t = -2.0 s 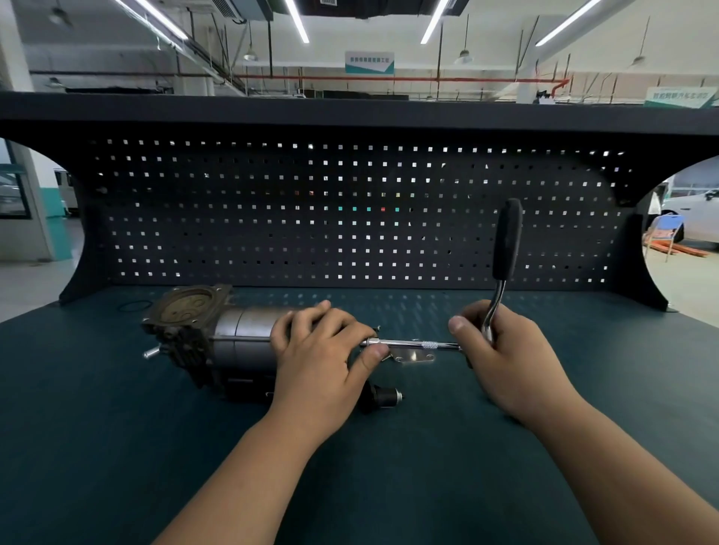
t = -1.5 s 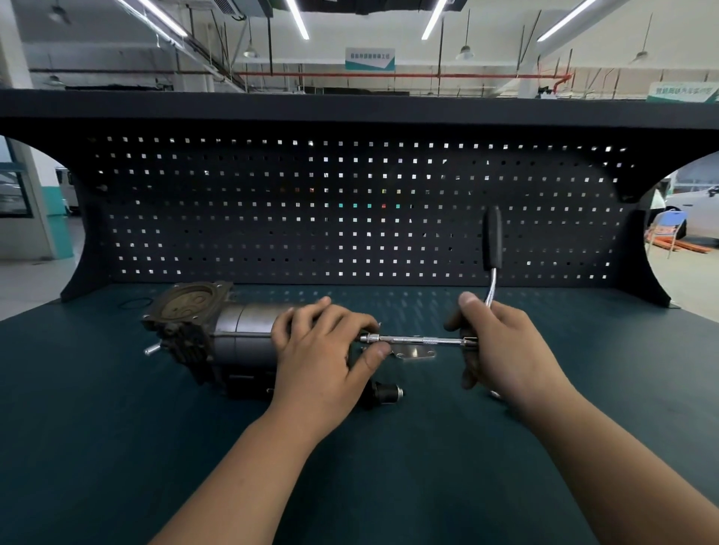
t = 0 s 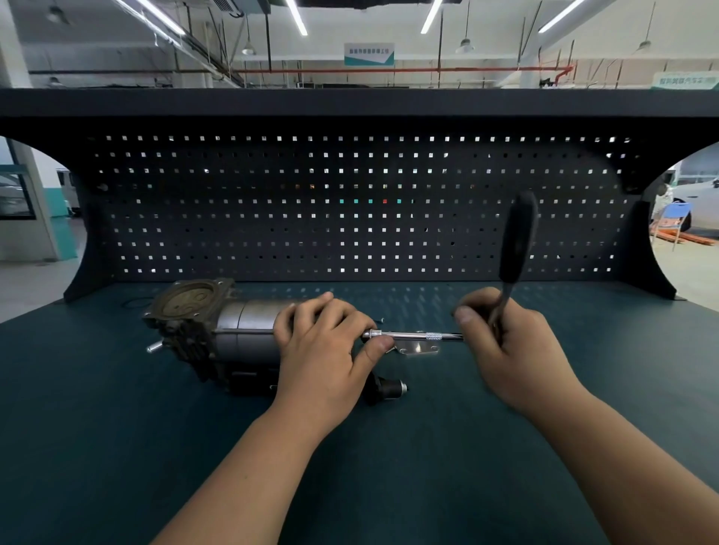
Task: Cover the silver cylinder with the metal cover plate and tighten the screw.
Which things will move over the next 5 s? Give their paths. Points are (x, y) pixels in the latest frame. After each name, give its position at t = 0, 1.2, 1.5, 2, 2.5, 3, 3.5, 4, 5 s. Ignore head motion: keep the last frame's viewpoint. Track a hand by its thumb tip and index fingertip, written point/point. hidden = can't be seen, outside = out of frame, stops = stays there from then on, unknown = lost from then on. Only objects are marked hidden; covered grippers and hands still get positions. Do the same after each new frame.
ratchet wrench with socket extension: (501, 302) (501, 300) (495, 296) (500, 292) (496, 291) (489, 302) (502, 299) (488, 306) (485, 309)
right hand: (455, 308)/(460, 325) (458, 312)/(465, 330) (466, 298)/(460, 329) (475, 290)/(455, 323) (486, 280)/(444, 314) (456, 293)/(445, 329) (455, 316)/(461, 331) (456, 291)/(444, 325) (449, 310)/(445, 337)

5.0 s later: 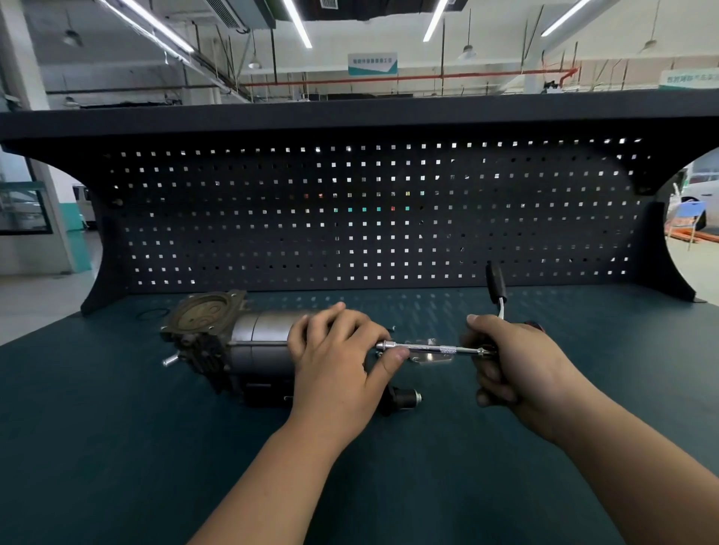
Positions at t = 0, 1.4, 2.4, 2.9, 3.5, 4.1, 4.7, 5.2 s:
ratchet wrench with socket extension: (500, 317) (512, 307) (501, 312) (512, 305) (499, 313) (510, 306) (520, 318) (505, 302)
right hand: (463, 318)/(460, 345) (482, 316)/(473, 344) (480, 300)/(459, 338) (475, 312)/(467, 339) (468, 309)/(461, 344) (465, 320)/(466, 341) (465, 330)/(472, 349) (492, 295)/(457, 323)

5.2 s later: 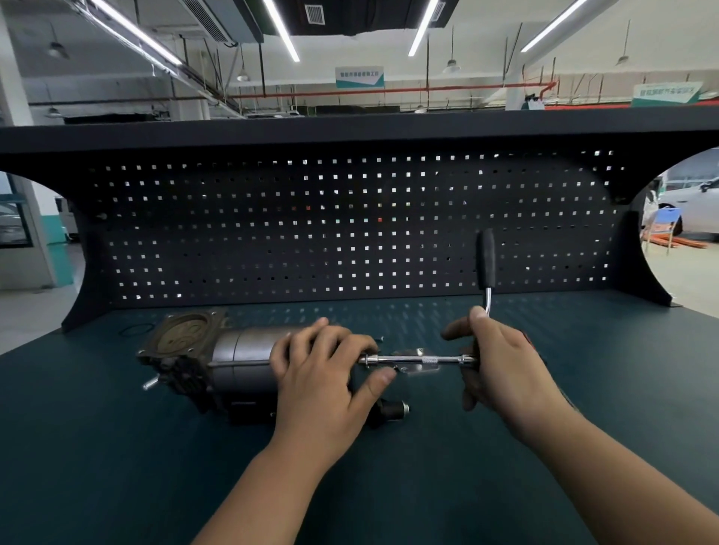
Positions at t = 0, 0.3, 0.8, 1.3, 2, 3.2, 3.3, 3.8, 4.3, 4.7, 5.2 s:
compressor with silver cylinder: (248, 364) (249, 364) (252, 364) (253, 363) (253, 363) (254, 362) (254, 362) (254, 362) (256, 363) (254, 364) (226, 424)
ratchet wrench with socket extension: (486, 312) (477, 328) (500, 323) (486, 307) (478, 329) (483, 319) (483, 321) (499, 335) (483, 321) (491, 317) (498, 321)
left hand: (386, 359)/(373, 351) (382, 353)/(372, 356) (381, 350)/(373, 355) (380, 352)/(372, 354) (383, 353)/(375, 352) (384, 355)/(374, 354) (383, 355)/(375, 355) (384, 351)/(375, 352) (392, 359)/(377, 343) (390, 362)/(375, 340) (380, 429)/(337, 326)
right hand: (474, 306)/(441, 334) (465, 318)/(433, 343) (475, 342)/(462, 324) (468, 303)/(441, 332) (458, 320)/(442, 352) (462, 315)/(444, 351) (462, 317)/(445, 352) (464, 341)/(464, 353) (455, 315)/(441, 353) (459, 324)/(452, 345) (473, 320)/(465, 356)

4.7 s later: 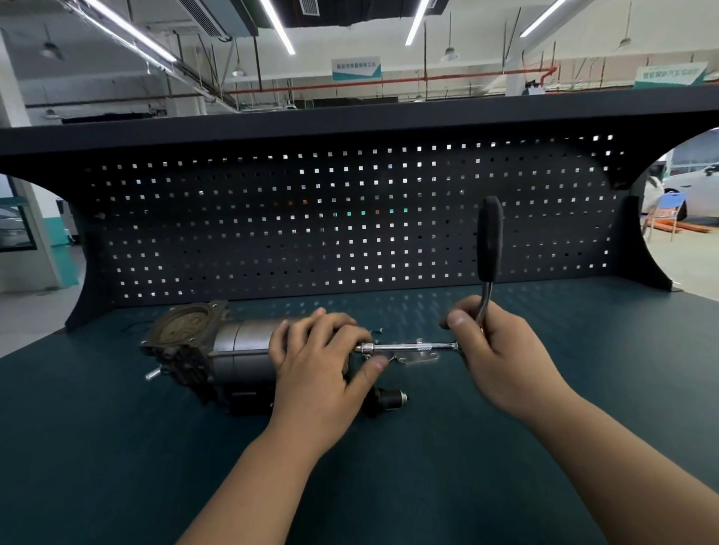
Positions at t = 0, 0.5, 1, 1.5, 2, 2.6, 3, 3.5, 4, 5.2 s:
compressor with silver cylinder: (249, 356) (223, 415) (235, 427) (220, 439) (227, 439) (225, 439) (227, 438) (231, 435) stops
ratchet wrench with socket extension: (484, 305) (493, 308) (487, 314) (503, 353) (498, 348) (505, 349) (514, 366) (482, 352) (513, 370) (496, 339)
left hand: (385, 352)/(370, 331) (375, 417)/(332, 318) (367, 420)/(342, 359) (370, 408)/(335, 391) (389, 403)/(374, 355) (386, 393)/(369, 388) (386, 394)/(370, 384) (390, 382)/(375, 377) (389, 379)/(376, 375) (392, 380)/(379, 382)
right hand: (452, 312)/(446, 333) (468, 308)/(460, 344) (464, 311)/(457, 351) (478, 351)/(469, 394) (476, 347)/(462, 388) (469, 359)/(455, 384) (463, 368)/(454, 371) (471, 364)/(451, 377) (470, 395)/(457, 360) (472, 352)/(469, 377)

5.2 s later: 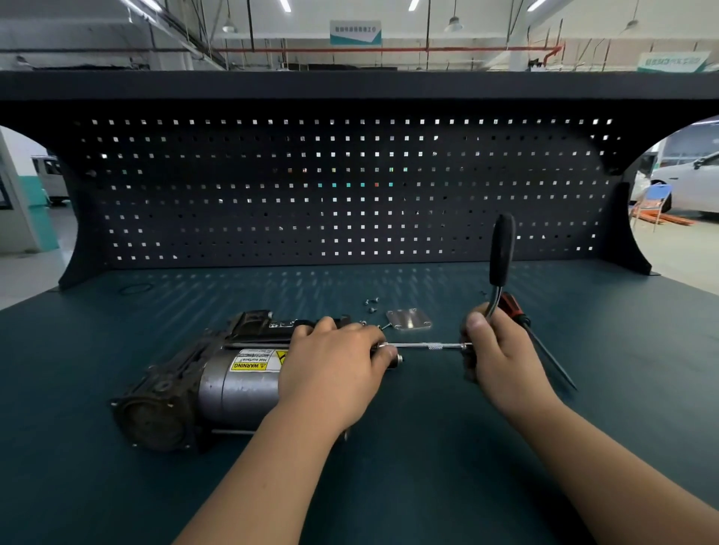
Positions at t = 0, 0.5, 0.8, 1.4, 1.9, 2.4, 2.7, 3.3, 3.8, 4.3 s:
ratchet wrench with socket extension: (493, 303) (474, 325) (487, 308) (488, 304) (488, 306) (477, 316) (475, 318) (477, 307) (488, 302) (475, 319)
left hand: (394, 338)/(380, 342) (388, 339)/(375, 339) (389, 339)/(375, 340) (390, 340)/(378, 338) (393, 341)/(379, 340) (396, 344)/(380, 331) stops
right hand: (470, 314)/(465, 338) (465, 304)/(475, 341) (462, 324)/(461, 343) (461, 319)/(458, 337) (457, 320)/(467, 347) (450, 318)/(449, 347) (450, 319)/(445, 352) (455, 308)/(449, 337) (459, 323)/(454, 329) (452, 315)/(450, 343)

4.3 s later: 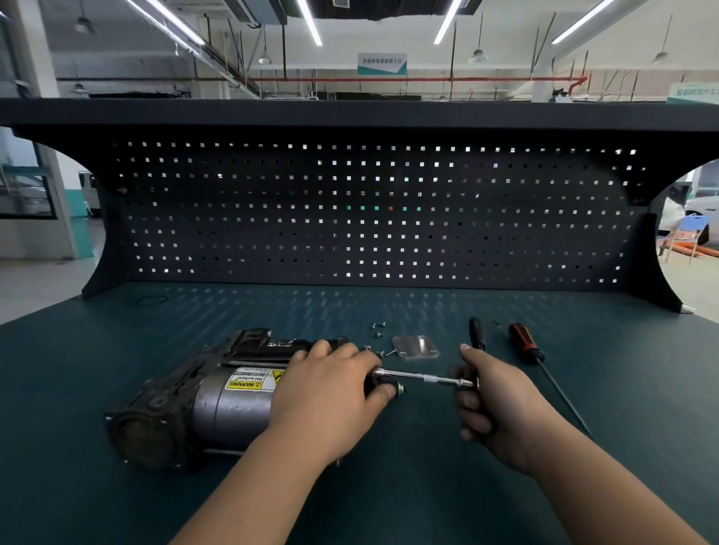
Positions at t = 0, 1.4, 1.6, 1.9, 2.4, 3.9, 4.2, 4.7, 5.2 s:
ratchet wrench with socket extension: (479, 353) (486, 338) (489, 335) (488, 339) (488, 338) (479, 350) (491, 340) (502, 364) (485, 347)
left hand: (394, 378)/(376, 360) (395, 368)/(375, 364) (394, 367)/(374, 363) stops
right hand: (456, 346)/(452, 377) (459, 340)/(446, 372) (459, 348)/(454, 368) (461, 348)/(448, 373) (457, 347)/(451, 371) (461, 345)/(440, 380) (456, 354)/(446, 363) (456, 366)/(447, 366) (459, 350)/(443, 368)

